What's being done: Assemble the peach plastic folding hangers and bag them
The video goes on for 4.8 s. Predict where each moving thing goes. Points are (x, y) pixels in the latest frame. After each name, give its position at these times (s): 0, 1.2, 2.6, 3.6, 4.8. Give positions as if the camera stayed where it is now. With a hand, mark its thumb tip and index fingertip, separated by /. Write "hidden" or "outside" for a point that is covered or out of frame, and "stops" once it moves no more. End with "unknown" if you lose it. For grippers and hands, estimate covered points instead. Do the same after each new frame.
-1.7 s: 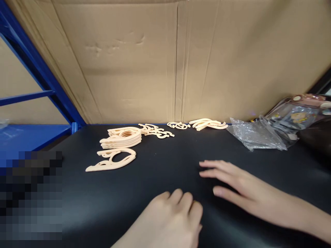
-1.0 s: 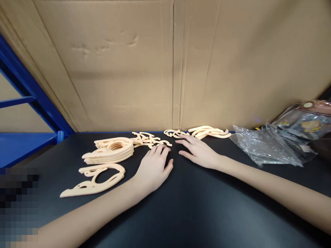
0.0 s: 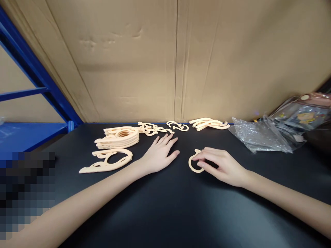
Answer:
peach plastic hanger hook: (193, 163) (192, 163) hidden hidden (191, 156)
peach plastic hanger arm: hidden hidden (209, 126) (198, 137) (196, 161)
peach plastic hanger arm: hidden hidden (214, 127) (207, 143) (215, 171)
peach hanger end piece with clip: (165, 133) (172, 150) (185, 151) (185, 151) (170, 149)
left hand: (179, 153)/(177, 139) (177, 147)/(169, 132) (191, 163)/(194, 152) (192, 163)/(194, 152) (181, 161)/(184, 162)
right hand: (199, 164)/(194, 163) (197, 173)/(190, 169) (216, 134)/(217, 123) (206, 147)/(212, 149) (198, 174)/(198, 158)

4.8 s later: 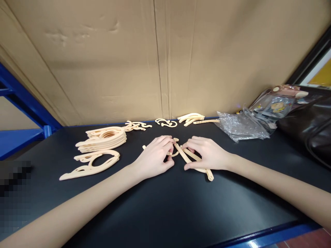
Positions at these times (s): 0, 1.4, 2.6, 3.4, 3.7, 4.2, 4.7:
peach plastic hanger hook: (175, 149) hidden (203, 132) (200, 139) (193, 142) (186, 145) (189, 143)
peach plastic hanger arm: (183, 154) (179, 164) (172, 174) (165, 171) (163, 177) (159, 175) (159, 169)
peach plastic hanger arm: (199, 161) (194, 144) (198, 138) stops
left hand: (169, 157)/(171, 157) (180, 161)/(184, 163) (191, 180)/(175, 176) (178, 176)/(178, 178) (175, 179)/(176, 180) (179, 171)/(172, 173) (178, 167)/(173, 172)
right hand: (185, 167)/(185, 151) (186, 158)/(179, 140) (194, 131)/(193, 142) (182, 144)/(188, 148) (180, 151)/(184, 155) (180, 157)/(185, 161) (182, 157)/(183, 156)

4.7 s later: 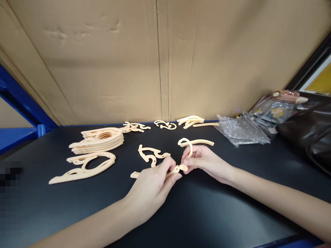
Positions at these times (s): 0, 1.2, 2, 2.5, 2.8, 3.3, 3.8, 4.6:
peach plastic hanger hook: (189, 147) (183, 153) (182, 150) (164, 137) (163, 145) (167, 140) (162, 137) (163, 144)
peach plastic hanger arm: (156, 174) (155, 179) (153, 179) (150, 179) (154, 180) (149, 188) (146, 185) (143, 195)
peach plastic hanger arm: (198, 141) (198, 141) (198, 141) (194, 144) (191, 153) (190, 154) (196, 144) (174, 170)
left hand: (177, 173)/(171, 177) (178, 177)/(170, 184) (177, 172)/(175, 182) (170, 154)/(172, 156) (175, 162)/(174, 165) (170, 157)/(174, 154) (171, 156)/(172, 154) (172, 158)/(167, 163)
right hand: (181, 162)/(183, 160) (180, 170)/(184, 162) (183, 157)/(178, 154) (189, 147)/(187, 148) (186, 146)/(185, 155) (184, 156)/(179, 155) (198, 150)/(199, 152) (179, 173)/(181, 168)

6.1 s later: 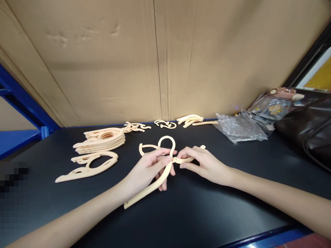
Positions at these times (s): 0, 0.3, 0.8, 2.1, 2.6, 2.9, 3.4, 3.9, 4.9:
peach plastic hanger hook: (170, 141) (173, 146) (174, 149) (176, 143) (177, 145) (177, 146) (178, 146) (174, 145) (182, 143)
peach plastic hanger arm: (151, 188) (152, 191) (152, 192) (155, 190) (153, 190) (151, 191) (151, 191) (148, 192) (170, 171)
peach plastic hanger arm: (188, 158) (189, 158) (190, 157) (190, 157) (190, 157) (190, 157) (191, 157) (191, 160) (202, 154)
left hand: (173, 155)/(176, 152) (176, 158)/(180, 157) (178, 161)/(179, 163) (179, 165)/(182, 156) (180, 168)/(179, 162) (182, 168)/(179, 166) (182, 170)/(177, 168) (180, 167)/(176, 165) (174, 174)/(181, 164)
right hand: (180, 164)/(180, 161) (181, 166)/(183, 165) (180, 167)/(182, 166) (181, 170)/(183, 169) (180, 173)/(182, 171) (180, 173)/(182, 172) (179, 173)/(182, 171) (181, 171)/(180, 169) (189, 151)/(197, 155)

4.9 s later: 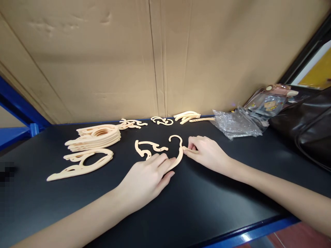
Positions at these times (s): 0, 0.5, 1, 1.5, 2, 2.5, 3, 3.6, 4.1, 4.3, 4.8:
peach plastic hanger hook: (178, 140) (180, 134) (182, 132) (181, 132) (180, 132) (178, 133) (176, 134) (177, 133) (177, 133) stops
peach plastic hanger arm: (167, 167) (172, 158) (172, 154) (171, 154) (169, 156) (170, 156) stops
peach plastic hanger arm: (198, 151) (201, 145) (203, 144) (204, 143) (202, 143) (201, 144) (198, 144) (198, 144) (199, 144) (199, 144) (201, 145)
peach hanger end piece with clip: (154, 145) (154, 145) (153, 147) (154, 147) (144, 156) (139, 162) (142, 164) (143, 166) (142, 166) (141, 167) (139, 167)
left hand: (170, 171)/(177, 161) (171, 172)/(175, 161) (158, 153)/(163, 146) (162, 149)/(160, 150) (147, 157)/(148, 156) (146, 165)/(147, 168) (163, 167)/(151, 166) (161, 167)/(152, 168) (159, 167)/(154, 169) (158, 167)/(154, 170) (156, 167)/(161, 162)
right hand: (185, 148)/(193, 152) (185, 144)/(190, 141) (186, 143)/(184, 133) (174, 165)/(168, 161) (159, 168)/(160, 156) (163, 164)/(159, 164) (163, 165)/(163, 165) (162, 165)/(165, 165) (161, 165)/(163, 164) (161, 165)/(163, 165) (162, 167)/(168, 163)

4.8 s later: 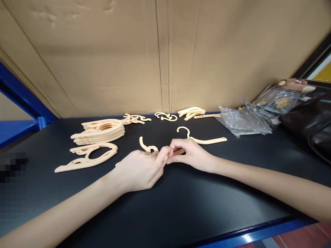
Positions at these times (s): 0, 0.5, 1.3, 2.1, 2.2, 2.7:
peach plastic hanger arm: (177, 152) (177, 153) (178, 146) (168, 142) (166, 144) (165, 150)
peach plastic hanger arm: (208, 141) (208, 141) (213, 142) (211, 150) (209, 149) (208, 150)
peach hanger end piece with clip: (143, 162) (144, 162) (148, 145) (145, 132) (146, 135) (148, 139)
left hand: (160, 162)/(165, 157) (161, 161)/(165, 156) (158, 150)/(161, 147) (156, 147)/(153, 131) (156, 148)/(154, 131) (156, 150)/(155, 135)
right hand: (167, 162)/(173, 158) (166, 162)/(169, 160) (169, 151)/(168, 150) (174, 145)/(164, 143) (173, 146)/(163, 145) (172, 152)/(165, 151)

